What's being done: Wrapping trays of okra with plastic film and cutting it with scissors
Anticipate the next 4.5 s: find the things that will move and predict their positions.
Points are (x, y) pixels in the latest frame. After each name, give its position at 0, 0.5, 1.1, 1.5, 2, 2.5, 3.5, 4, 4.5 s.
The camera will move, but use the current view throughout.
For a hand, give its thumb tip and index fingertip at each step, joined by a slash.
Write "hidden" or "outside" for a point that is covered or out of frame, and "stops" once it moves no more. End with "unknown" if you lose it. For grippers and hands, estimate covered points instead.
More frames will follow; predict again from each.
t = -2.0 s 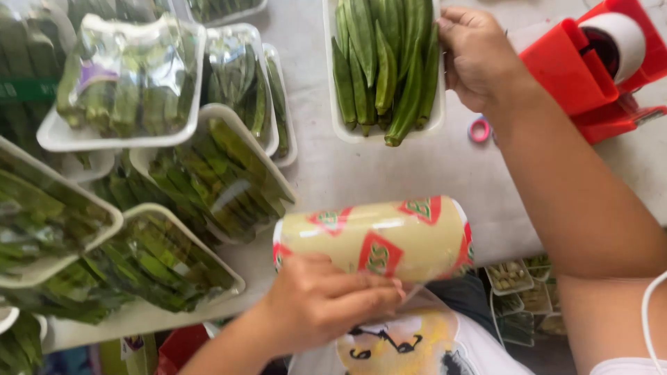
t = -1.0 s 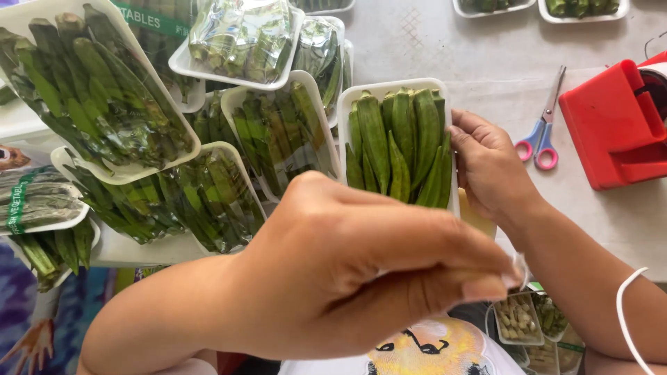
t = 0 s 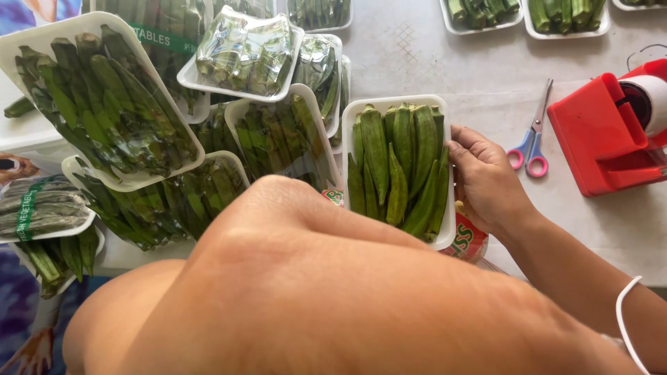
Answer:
white tray of okra: (398, 170) (398, 162) (394, 195) (392, 206) (392, 207) (392, 202) (393, 198) (395, 199) (389, 195)
yellow roll of plastic film: (417, 231) (406, 232) (397, 234) stops
left hand: (379, 86)/(397, 83) (415, 70)/(423, 67) outside (384, 65)/(380, 83) (379, 74)/(383, 98) (378, 71)/(376, 95) (389, 64)/(369, 82) (348, 70)/(346, 103) (330, 67)/(331, 96)
right hand: (444, 142)/(426, 127) (446, 143)/(429, 125) (451, 171)/(434, 156) (449, 182)/(437, 168) (447, 120)/(417, 143) (459, 71)/(458, 84) (424, 85)/(424, 117) (420, 82)/(421, 115) (421, 75)/(420, 111)

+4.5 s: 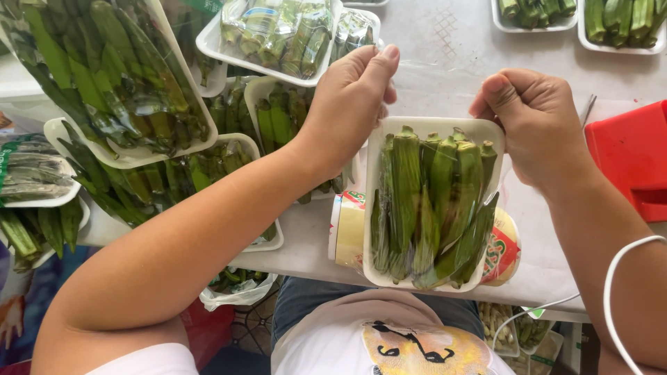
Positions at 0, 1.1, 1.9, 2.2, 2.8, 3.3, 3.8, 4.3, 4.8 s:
white tray of okra: (431, 205) (428, 232) (437, 241) (441, 238) (436, 234) (450, 210) (465, 230) (446, 256) (446, 267)
yellow roll of plastic film: (424, 239) (424, 239) hidden hidden hidden hidden (462, 134) (464, 141) (475, 167)
left hand: (394, 51)/(388, 87) (396, 119)/(384, 149) (409, 182)/(425, 151) (399, 166)/(453, 172) (393, 146)/(449, 179) (403, 131)/(459, 159) (426, 148)/(472, 181) (407, 176)/(447, 204) (413, 184)/(448, 214)
right hand: (488, 74)/(475, 113) (479, 131)/(473, 152) (472, 200)/(475, 197) (472, 204)/(476, 203) (513, 236)/(498, 209) (500, 219)/(487, 213) (533, 113)/(536, 102) (585, 143)/(582, 132) (548, 188)/(461, 179)

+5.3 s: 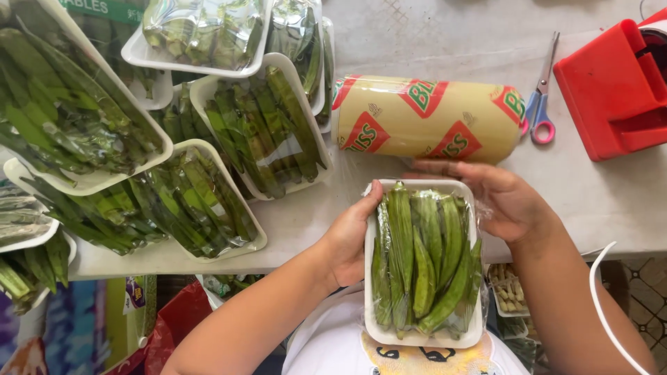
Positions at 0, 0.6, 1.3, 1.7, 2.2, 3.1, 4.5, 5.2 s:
white tray of okra: (423, 262) (427, 275) (417, 287) (418, 288) (419, 285) (428, 289) (422, 301) (454, 329)
blue and pink scissors: (541, 96) (541, 96) (541, 96) (545, 113) (604, 227) (501, 203) (393, 198) (377, 213)
left hand: (383, 183)/(417, 208) (300, 220)/(320, 212) (393, 195)/(424, 196) (392, 196)/(419, 197) (395, 191)/(421, 194) (391, 193)/(414, 216) (397, 214)/(418, 234) (435, 239)/(453, 274)
right hand: (462, 165)/(417, 164) (444, 193)/(420, 184) (540, 135)/(535, 149) (526, 149)/(564, 135) (609, 253)/(623, 229) (507, 224)/(508, 189) (422, 182)/(408, 181) (406, 201)/(393, 196)

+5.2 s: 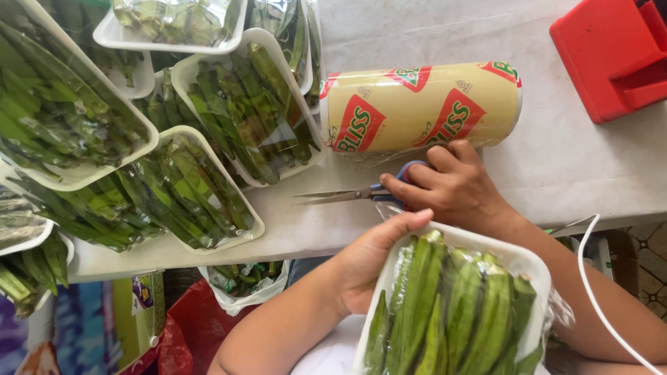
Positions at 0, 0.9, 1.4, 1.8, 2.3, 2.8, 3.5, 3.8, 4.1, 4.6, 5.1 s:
white tray of okra: (453, 307) (375, 262) (387, 258) (379, 247) (383, 247) (385, 252) (393, 265) (391, 262) (383, 264) (352, 209) (340, 213)
blue and pink scissors: (367, 194) (467, 170) stops
left hand: (430, 217)/(450, 251) (322, 215)/(363, 211) (336, 191)/(376, 192) (318, 190)/(358, 181) (324, 190)/(363, 182) (329, 193)/(368, 186) (337, 195)/(379, 196) (331, 201)/(368, 192) (362, 274)/(361, 225) (303, 202)/(323, 167) (292, 211)/(306, 175)
right hand: (399, 181)/(385, 177) (408, 192)/(388, 201) (425, 182)/(419, 189) (437, 204)/(429, 203) (449, 175)/(446, 187) (450, 177)/(464, 161) (395, 200)/(409, 181) (393, 209)/(390, 193) (382, 221)/(390, 199) (424, 168)/(404, 181) (412, 229)/(416, 235)

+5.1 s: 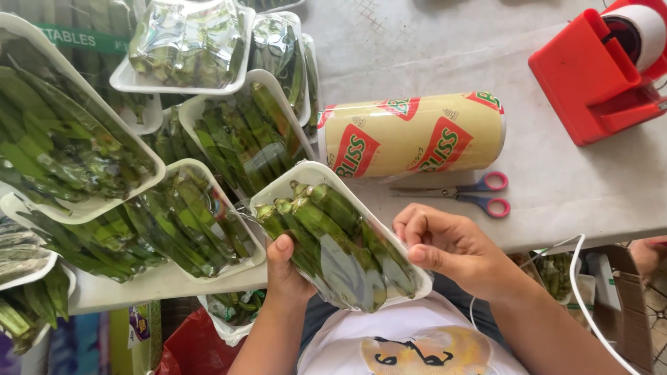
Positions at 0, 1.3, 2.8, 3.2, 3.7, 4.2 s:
white tray of okra: (340, 236) (319, 245) (348, 262) (366, 258) (411, 236) (374, 208)
left hand: (293, 236)/(306, 200) (267, 243)/(265, 201) (287, 254)/(310, 220) (338, 242)/(352, 196) (422, 259)/(429, 176) (308, 280)/(270, 224)
right hand: (409, 251)/(414, 256) (395, 237)/(402, 256) (402, 250)/(400, 256) (410, 218)/(393, 217) (414, 260)/(418, 205) (439, 203)/(445, 188)

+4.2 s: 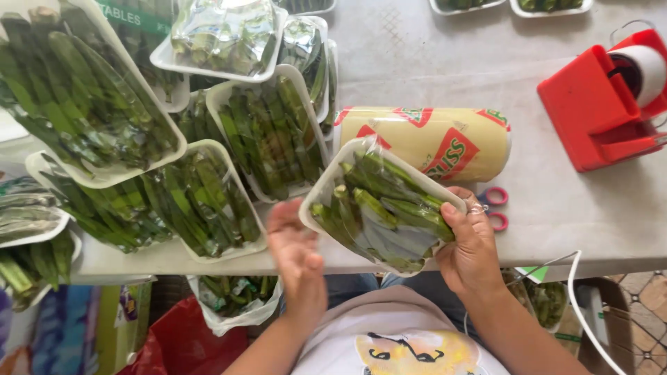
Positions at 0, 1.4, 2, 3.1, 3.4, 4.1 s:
white tray of okra: (382, 206) (367, 257) (374, 247) (362, 243) (352, 234) (370, 243)
left hand: (319, 257)/(286, 206) (341, 261)/(364, 225) (343, 266)/(370, 207) (359, 250)/(355, 232) (353, 244)/(355, 212) (369, 270)/(363, 223)
right hand: (446, 207)/(452, 195) (431, 169)/(431, 185) (428, 190)/(429, 197) (430, 184)/(424, 194) (438, 189)/(421, 199) (455, 172)/(447, 181)

